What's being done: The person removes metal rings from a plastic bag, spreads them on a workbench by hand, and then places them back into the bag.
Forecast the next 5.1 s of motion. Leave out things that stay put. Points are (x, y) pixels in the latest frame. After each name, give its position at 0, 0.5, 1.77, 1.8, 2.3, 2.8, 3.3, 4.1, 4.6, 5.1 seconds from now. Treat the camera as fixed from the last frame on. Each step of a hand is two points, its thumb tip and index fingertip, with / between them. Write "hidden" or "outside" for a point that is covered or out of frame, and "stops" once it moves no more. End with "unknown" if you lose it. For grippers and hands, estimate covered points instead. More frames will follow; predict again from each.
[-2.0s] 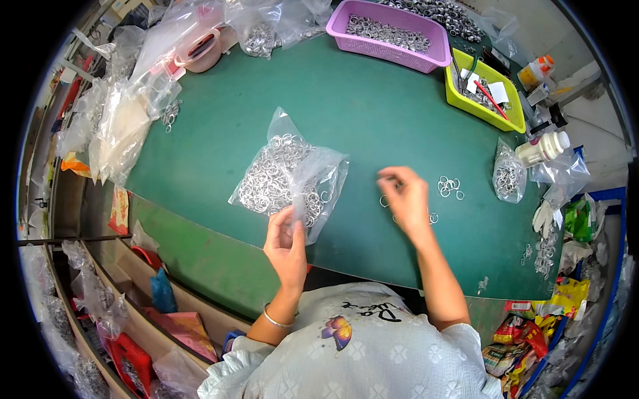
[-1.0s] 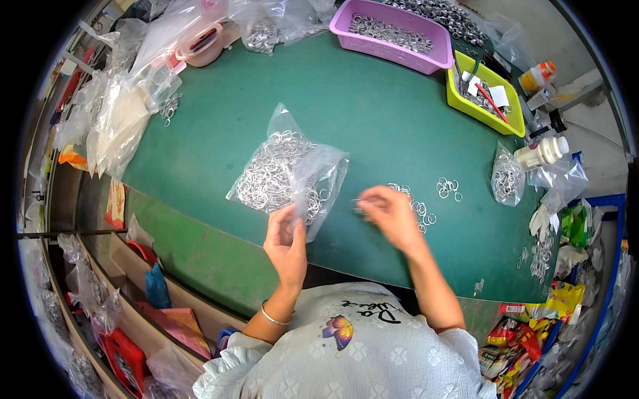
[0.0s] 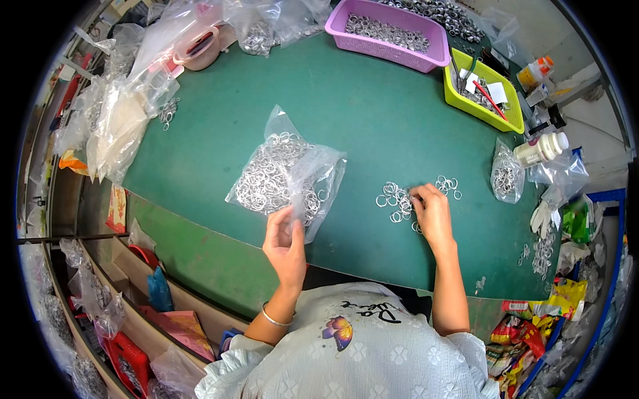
right hand: (417, 200)/(415, 193) (420, 198)/(420, 189) (413, 212)/(414, 200) (413, 212)/(415, 200) (421, 203)/(419, 204) (369, 199)/(362, 194) (414, 201)/(418, 197) (419, 202)/(416, 195) (394, 201)/(403, 189) (413, 203)/(416, 198)

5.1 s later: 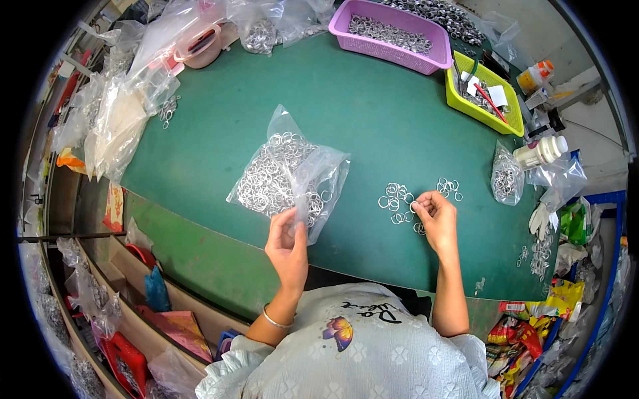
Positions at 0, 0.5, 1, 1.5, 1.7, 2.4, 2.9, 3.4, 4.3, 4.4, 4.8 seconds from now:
right hand: (414, 205)/(418, 200) (413, 201)/(416, 194) (365, 202)/(364, 189) (417, 196)/(418, 185) (408, 201)/(406, 190) (362, 208)/(362, 195) (397, 204)/(403, 200) (370, 201)/(369, 187) (397, 187)/(398, 180) (387, 191)/(387, 183) (387, 191)/(390, 189)

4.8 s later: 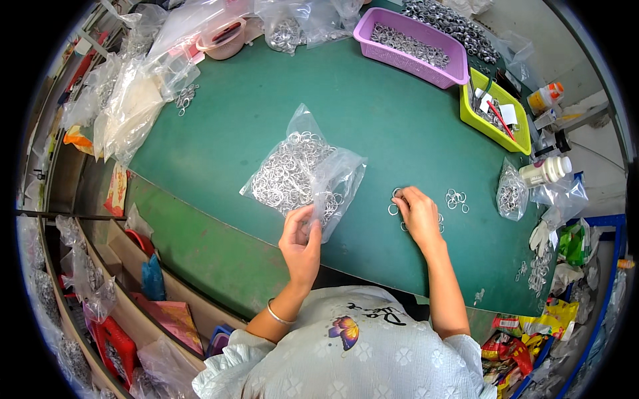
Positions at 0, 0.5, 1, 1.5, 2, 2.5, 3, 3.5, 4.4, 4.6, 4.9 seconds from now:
right hand: (398, 198)/(401, 196) (414, 195)/(411, 197) (379, 188)/(374, 187) (392, 214)/(401, 207) (392, 206)/(380, 191) (378, 197)/(383, 184) (380, 216)/(383, 202) (413, 233)/(418, 224) (378, 224)/(383, 209) (399, 228)/(406, 220) (401, 227)/(405, 218)

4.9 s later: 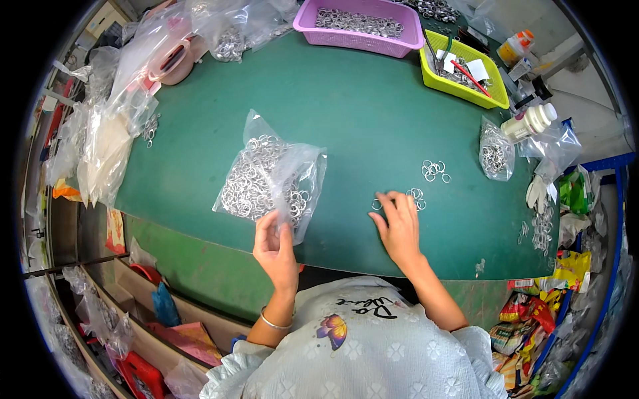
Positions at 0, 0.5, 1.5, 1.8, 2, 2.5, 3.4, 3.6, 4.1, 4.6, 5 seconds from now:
right hand: (379, 211)/(382, 201) (453, 184)/(455, 177) (440, 169)/(444, 163) (444, 175)/(442, 167) (438, 181)/(434, 173) (324, 197)/(322, 178) (445, 177)/(441, 177) (437, 177)/(429, 176) (408, 172)/(414, 162) (400, 177)/(403, 176) (324, 167)/(337, 138)

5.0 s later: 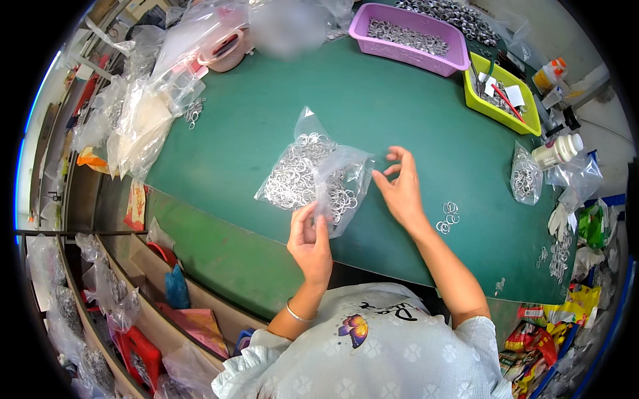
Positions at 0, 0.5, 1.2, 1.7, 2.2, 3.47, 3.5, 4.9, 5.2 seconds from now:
clear plastic bag of metal rings: (315, 175) (286, 144) (314, 145) (321, 154) (327, 155) (336, 156) stops
small bunch of silver rings: hidden hidden hidden hidden hidden (440, 225) (441, 225) (414, 220) (397, 219)
left hand: (323, 217)/(316, 202) (243, 143)/(237, 131) (283, 156)/(281, 132) (306, 179)/(314, 165) (317, 165)/(334, 147) (431, 239)/(439, 220) (432, 239)/(439, 221) (412, 219)/(415, 211) (405, 221)/(410, 207)
right hand: (370, 171)/(385, 145) (338, 117)/(342, 123) (357, 123)/(360, 130) (370, 147)/(372, 148) (372, 152)/(374, 151) (450, 229)/(453, 208) (451, 227)/(455, 211) (456, 233)/(453, 228) (452, 233)/(447, 228)

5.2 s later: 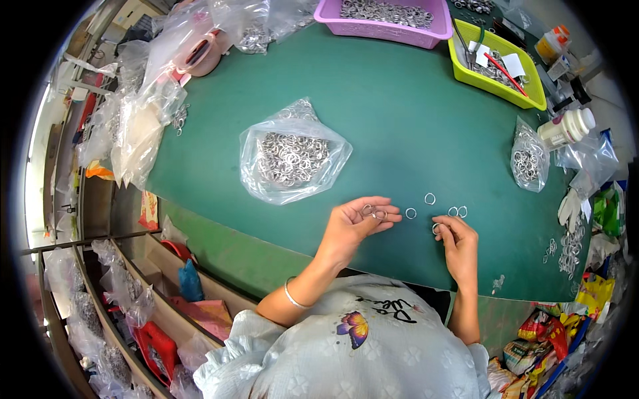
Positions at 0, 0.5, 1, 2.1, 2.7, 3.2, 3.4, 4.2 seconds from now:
silver metal ring: (429, 199) (429, 199) (429, 199) (472, 228) (436, 225) hidden hidden hidden
silver metal ring: (453, 211) (453, 211) (453, 211) (453, 211) (453, 211) (453, 211) (450, 210) (449, 225)
left hand: (380, 215)/(387, 199) (315, 199)/(266, 171) (413, 211)/(414, 198) (440, 224)/(442, 209) (423, 216)/(435, 221) (384, 221)/(392, 209) (408, 234)/(414, 226) (437, 222)/(435, 214)
right hand: (441, 225)/(435, 219) (442, 223)/(440, 217) (430, 206)/(432, 200) (475, 223)/(472, 220) (447, 224)/(443, 217) (456, 213)/(469, 205) (452, 215)/(460, 211) (449, 228)/(454, 219)

